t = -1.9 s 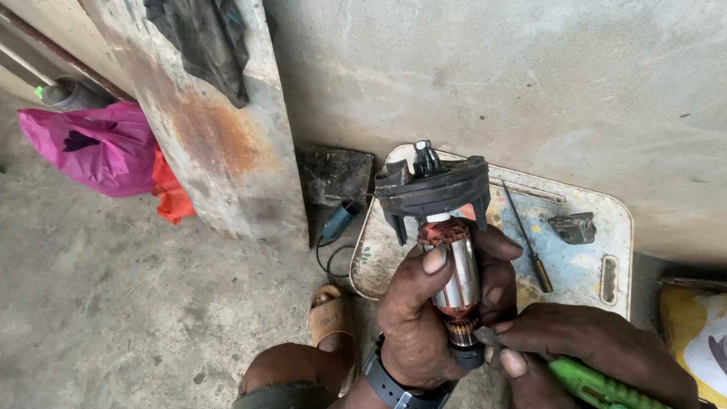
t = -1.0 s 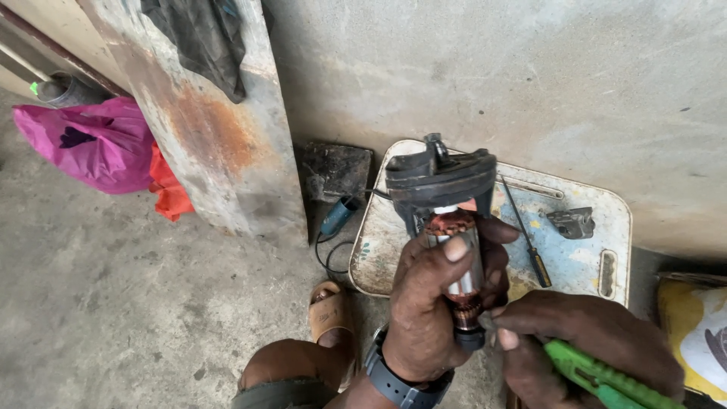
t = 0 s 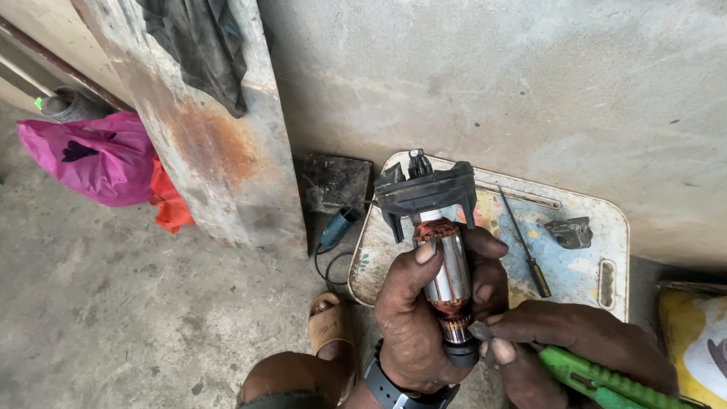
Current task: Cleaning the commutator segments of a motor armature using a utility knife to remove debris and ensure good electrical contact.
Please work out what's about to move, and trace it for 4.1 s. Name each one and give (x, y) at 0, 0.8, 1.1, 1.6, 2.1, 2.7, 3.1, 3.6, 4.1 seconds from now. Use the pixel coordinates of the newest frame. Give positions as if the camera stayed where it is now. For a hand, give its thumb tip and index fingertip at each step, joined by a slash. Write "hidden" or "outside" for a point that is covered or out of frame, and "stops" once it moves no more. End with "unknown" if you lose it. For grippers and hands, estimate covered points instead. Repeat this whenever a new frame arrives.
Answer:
motor armature with black end housing: (444, 259) (444, 257) (445, 223) (475, 152) (477, 156) (475, 160) (474, 163) (475, 174) (480, 174)
green utility knife: (616, 386) (620, 386) (632, 339) (682, 276) (639, 271) (630, 270) (622, 280) (617, 307) (609, 310)
left hand: (429, 248)/(500, 251) (431, 241)/(494, 245) (434, 206)/(456, 209) (467, 130)/(491, 137) (467, 143)/(502, 153) (464, 140)/(532, 154) (465, 147)/(533, 158) (464, 169)/(537, 177) (476, 170)/(539, 174)
right hand: (497, 335)/(488, 327) (493, 329)/(484, 320) (502, 295)/(498, 275) (548, 234)/(553, 211) (532, 233)/(528, 224) (529, 237)/(517, 243) (522, 245)/(515, 243) (515, 266)/(508, 245) (505, 262)/(495, 252)

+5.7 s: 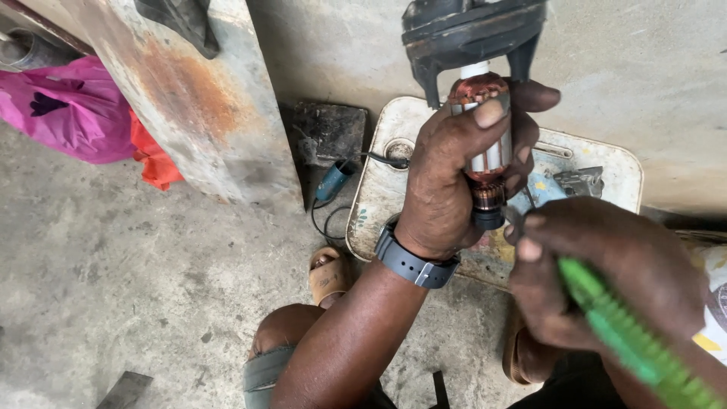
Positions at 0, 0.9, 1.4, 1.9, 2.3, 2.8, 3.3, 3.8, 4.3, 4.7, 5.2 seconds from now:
motor armature with black end housing: (483, 118) (484, 125) (490, 125) (488, 120) (479, 121) (480, 136) (484, 135) (487, 132) (490, 128) (486, 133) (515, 201)
green utility knife: (619, 326) (646, 288) (640, 295) (642, 288) (701, 261) (667, 308) (651, 298) (656, 286) (657, 286) (656, 281) outside
left hand: (493, 110)/(548, 101) (480, 115)/(565, 116) (496, 120)/(561, 117) (500, 118)/(559, 116) (474, 117)/(551, 116) (460, 129)/(556, 135) (475, 127)/(562, 133) (482, 125)/(564, 125) (493, 124)/(565, 121) (494, 125)/(559, 127) (530, 195)/(583, 198)
right hand: (527, 226)/(589, 253) (536, 227)/(535, 214) (521, 228)/(530, 239) (520, 228)/(521, 246) (581, 224)/(564, 229) (539, 246)/(529, 248) (535, 232)/(535, 226) (533, 223)/(533, 231) (527, 226)/(533, 249) (534, 222)/(529, 218) outside

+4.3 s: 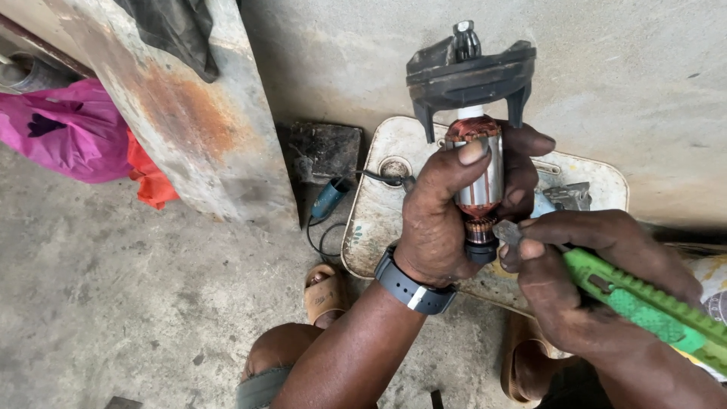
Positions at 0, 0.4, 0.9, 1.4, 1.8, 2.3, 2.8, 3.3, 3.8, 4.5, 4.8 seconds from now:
motor armature with black end housing: (477, 151) (473, 156) (503, 219) (581, 320) (576, 351) (495, 227) (437, 174) (418, 170) (440, 183) (447, 192) (451, 193)
green utility knife: (636, 298) (636, 293) outside outside (699, 276) (626, 268) (577, 263) (675, 270) (646, 316) (620, 323) (615, 326)
left hand: (479, 148)/(544, 145) (480, 148)/(539, 150) (516, 213)/(565, 215) (578, 340)/(570, 291) (563, 366)/(557, 323) (510, 241)/(508, 233) (427, 162)/(470, 171) (396, 171)/(474, 165) (409, 186)/(495, 197) (425, 190)/(502, 200) (435, 192)/(508, 205)
right hand: (514, 242)/(521, 264) (522, 239)/(516, 235) outside (689, 232)/(658, 215) (613, 251)/(592, 219) (691, 188)/(674, 192) (531, 205)/(520, 193) (579, 207)/(571, 191) (527, 280)/(526, 263) (499, 280)/(499, 270) (501, 281)/(500, 267)

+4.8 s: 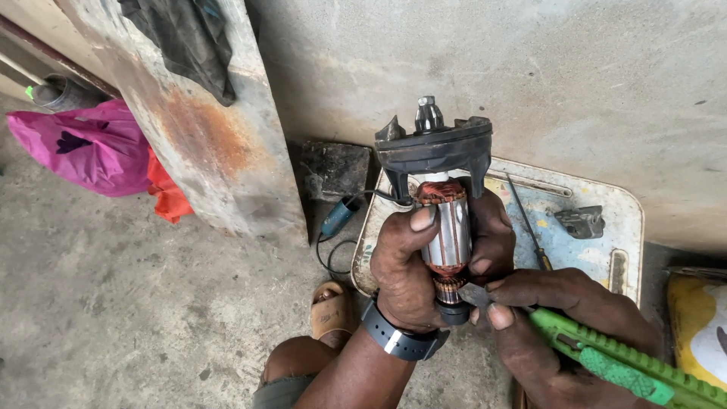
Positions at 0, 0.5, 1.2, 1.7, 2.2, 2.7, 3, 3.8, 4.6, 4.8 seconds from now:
motor armature with black end housing: (444, 218) (451, 212) (455, 212) (457, 209) (455, 208) (458, 206) (454, 204) (457, 207) (457, 210) (448, 215)
green utility knife: (611, 357) (599, 359) (607, 348) (613, 338) (605, 333) (609, 318) (602, 316) (606, 320) (616, 318) (661, 323)
left hand: (428, 217)/(500, 231) (444, 211)/(507, 219) (454, 202)/(502, 215) (459, 201)/(501, 217) (457, 196)/(499, 214) (462, 192)/(499, 214) (458, 189)/(495, 210) (462, 192)/(494, 210) (457, 194)/(492, 211) (436, 204)/(489, 225)
right hand: (496, 305)/(496, 291) (497, 299)/(498, 287) (497, 290)/(498, 280) (502, 292)/(501, 283) (499, 287)/(498, 278) (500, 277)/(497, 274) (500, 275)/(497, 271) (497, 270)/(493, 262) (494, 280)/(493, 270) (529, 290)/(526, 279)

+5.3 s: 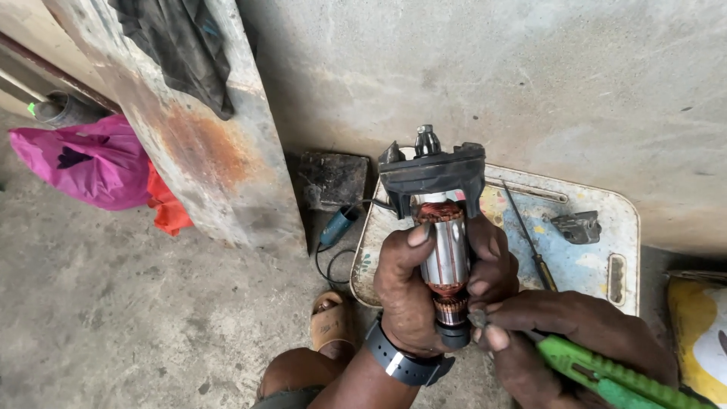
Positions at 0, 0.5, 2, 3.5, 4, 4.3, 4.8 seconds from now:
green utility knife: (613, 381) (614, 364) (630, 335) (603, 357) (604, 330) (603, 336) (632, 331)
left hand: (425, 233)/(488, 256) (433, 234)/(495, 253) (427, 222)/(483, 242) (424, 229)/(483, 251) (428, 225)/(481, 246) (435, 222)/(483, 224) (415, 218)/(476, 228)
right hand: (489, 327)/(488, 321) (489, 316)/(486, 303) (497, 299)/(499, 296) (482, 311)/(482, 304) (484, 297)/(481, 284) (484, 301)/(479, 291) (504, 307)/(499, 297)

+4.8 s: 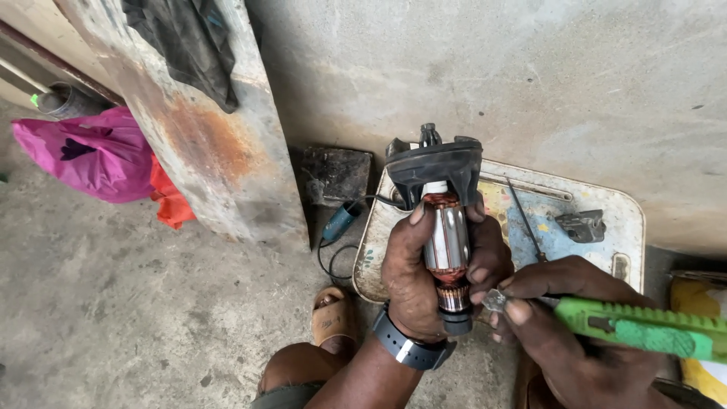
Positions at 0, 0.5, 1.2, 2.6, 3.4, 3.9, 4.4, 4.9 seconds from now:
motor armature with black end housing: (445, 232) (447, 235) (453, 231) (457, 227) (453, 227) (452, 224) (429, 231) (422, 236)
green utility knife: (642, 326) (619, 351) (604, 352) (616, 322) (611, 322) (651, 297) (672, 351) (607, 361)
left hand: (423, 210)/(484, 221) (424, 218)/(481, 225) (440, 215)/(488, 224) (451, 206)/(489, 216) (445, 206)/(486, 215) (442, 209)/(485, 218) (394, 214)/(462, 218) (395, 228)/(456, 220)
right hand: (512, 301)/(506, 291) (496, 306)/(490, 292) (496, 304)/(489, 288) (502, 282)/(498, 271) (501, 283)/(495, 271) (538, 285)/(528, 273) (555, 304)/(549, 287) (492, 315)/(486, 306)

